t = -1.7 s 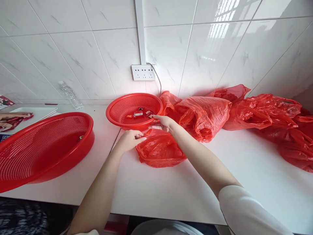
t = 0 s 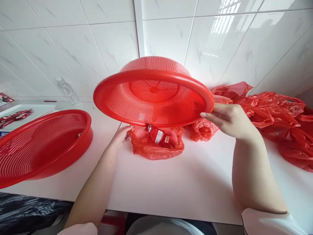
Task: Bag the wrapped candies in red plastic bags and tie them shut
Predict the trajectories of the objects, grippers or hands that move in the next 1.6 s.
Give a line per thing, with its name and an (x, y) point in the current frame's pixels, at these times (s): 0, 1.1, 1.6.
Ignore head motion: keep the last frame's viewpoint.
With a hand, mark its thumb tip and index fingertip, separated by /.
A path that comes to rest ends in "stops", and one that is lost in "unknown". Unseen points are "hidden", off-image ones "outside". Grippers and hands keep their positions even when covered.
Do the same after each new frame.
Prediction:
red plastic colander basket: (154, 93) (117, 110) (106, 87)
red plastic colander basket: (43, 146) (43, 146) (27, 150)
left hand: (135, 127)/(133, 129) (142, 133)/(143, 134) (93, 132)/(85, 136)
right hand: (204, 116)/(199, 115) (135, 119)/(135, 121) (147, 110)/(145, 110)

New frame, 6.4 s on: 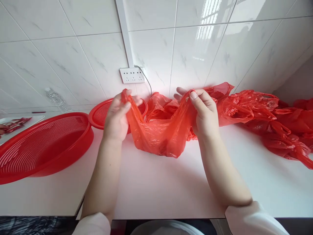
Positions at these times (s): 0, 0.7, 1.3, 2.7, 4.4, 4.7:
red plastic bag: (159, 134) (154, 143) (147, 149) (153, 143) (162, 151) (164, 152)
left hand: (130, 103)/(130, 93) (156, 115)/(156, 124) (157, 127)/(161, 124) (149, 122)/(153, 122) (138, 139)/(137, 136) (137, 130)/(135, 127)
right hand: (193, 95)/(182, 96) (158, 120)/(157, 115) (163, 143)/(159, 145) (167, 119)/(157, 118) (185, 125)/(186, 128) (160, 150)/(157, 141)

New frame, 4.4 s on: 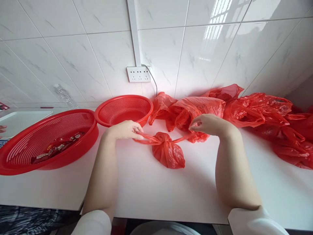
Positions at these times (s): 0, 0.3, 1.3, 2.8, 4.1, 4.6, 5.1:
red plastic bag: (168, 150) (172, 151) (258, 145) stops
red plastic bag: hidden hidden hidden (163, 127) (151, 148) (142, 143) (152, 147)
left hand: (144, 137)/(143, 134) (143, 128)/(140, 125) (137, 126)/(135, 125) (157, 134)/(158, 132) (145, 145)/(148, 143) (149, 145)/(151, 149) (143, 151)/(148, 142)
right hand: (191, 126)/(193, 129) (165, 149)/(162, 140) (238, 119)/(238, 121) (185, 96)/(182, 96) (163, 150)/(154, 142) (156, 143)/(153, 142) (166, 145)/(161, 140)

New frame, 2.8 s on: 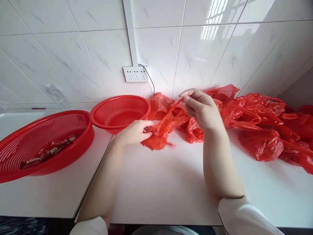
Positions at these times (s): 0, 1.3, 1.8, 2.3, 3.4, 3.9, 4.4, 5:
red plastic colander basket: (44, 144) (44, 144) (44, 144) (44, 144) (49, 140) (83, 127) (108, 117) (117, 107)
red plastic colander basket: (120, 114) (120, 114) (120, 114) (120, 114) (104, 98) outside (26, 168) (26, 168)
red plastic bag: (161, 131) (149, 150) (139, 146) (150, 149) (145, 147) stops
left hand: (155, 136)/(155, 135) (142, 147)/(146, 145) (147, 147)/(148, 152) (141, 154)/(146, 144) (104, 132)/(99, 132) unknown
right hand: (183, 98)/(180, 98) (161, 152)/(152, 144) (154, 145)/(150, 144) (164, 147)/(159, 141) (135, 114)/(136, 109) (75, 178)/(76, 166) (76, 168)/(65, 156) (154, 112)/(157, 109)

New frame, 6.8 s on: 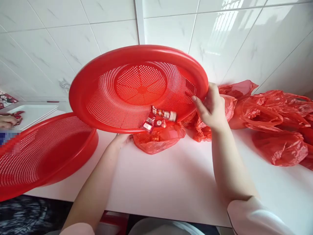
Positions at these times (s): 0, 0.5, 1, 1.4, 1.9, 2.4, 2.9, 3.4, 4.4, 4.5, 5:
red plastic colander basket: (139, 89) (161, 56) (135, 82) (123, 105) stops
red plastic bag: (157, 140) (156, 138) (156, 140) (155, 140) (153, 142) (157, 140) (161, 131) (162, 131) (163, 134) (165, 137) (174, 129)
right hand: (194, 99)/(197, 83) (202, 92)/(208, 79) (179, 103)/(175, 96) (150, 111)/(148, 110) (156, 124)/(154, 120) (178, 130)/(182, 123) (194, 108)/(191, 99) (198, 105)/(195, 100) (183, 126)/(178, 120) (193, 123)/(195, 110) (206, 106)/(206, 107)

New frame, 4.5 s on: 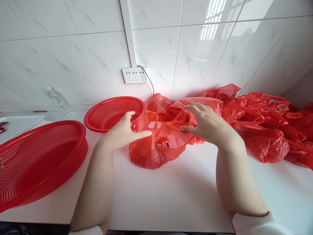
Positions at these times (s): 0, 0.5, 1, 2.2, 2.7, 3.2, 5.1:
red plastic bag: (156, 144) (163, 135) (159, 125) (147, 144) (159, 146) (160, 150) hidden
left hand: (146, 134)/(136, 117) (155, 121)/(154, 128) (129, 103)/(130, 108) (148, 112)/(159, 116) (151, 114)/(156, 120) (147, 125)/(141, 134) unknown
right hand: (183, 128)/(184, 115) (192, 111)/(193, 112) unknown

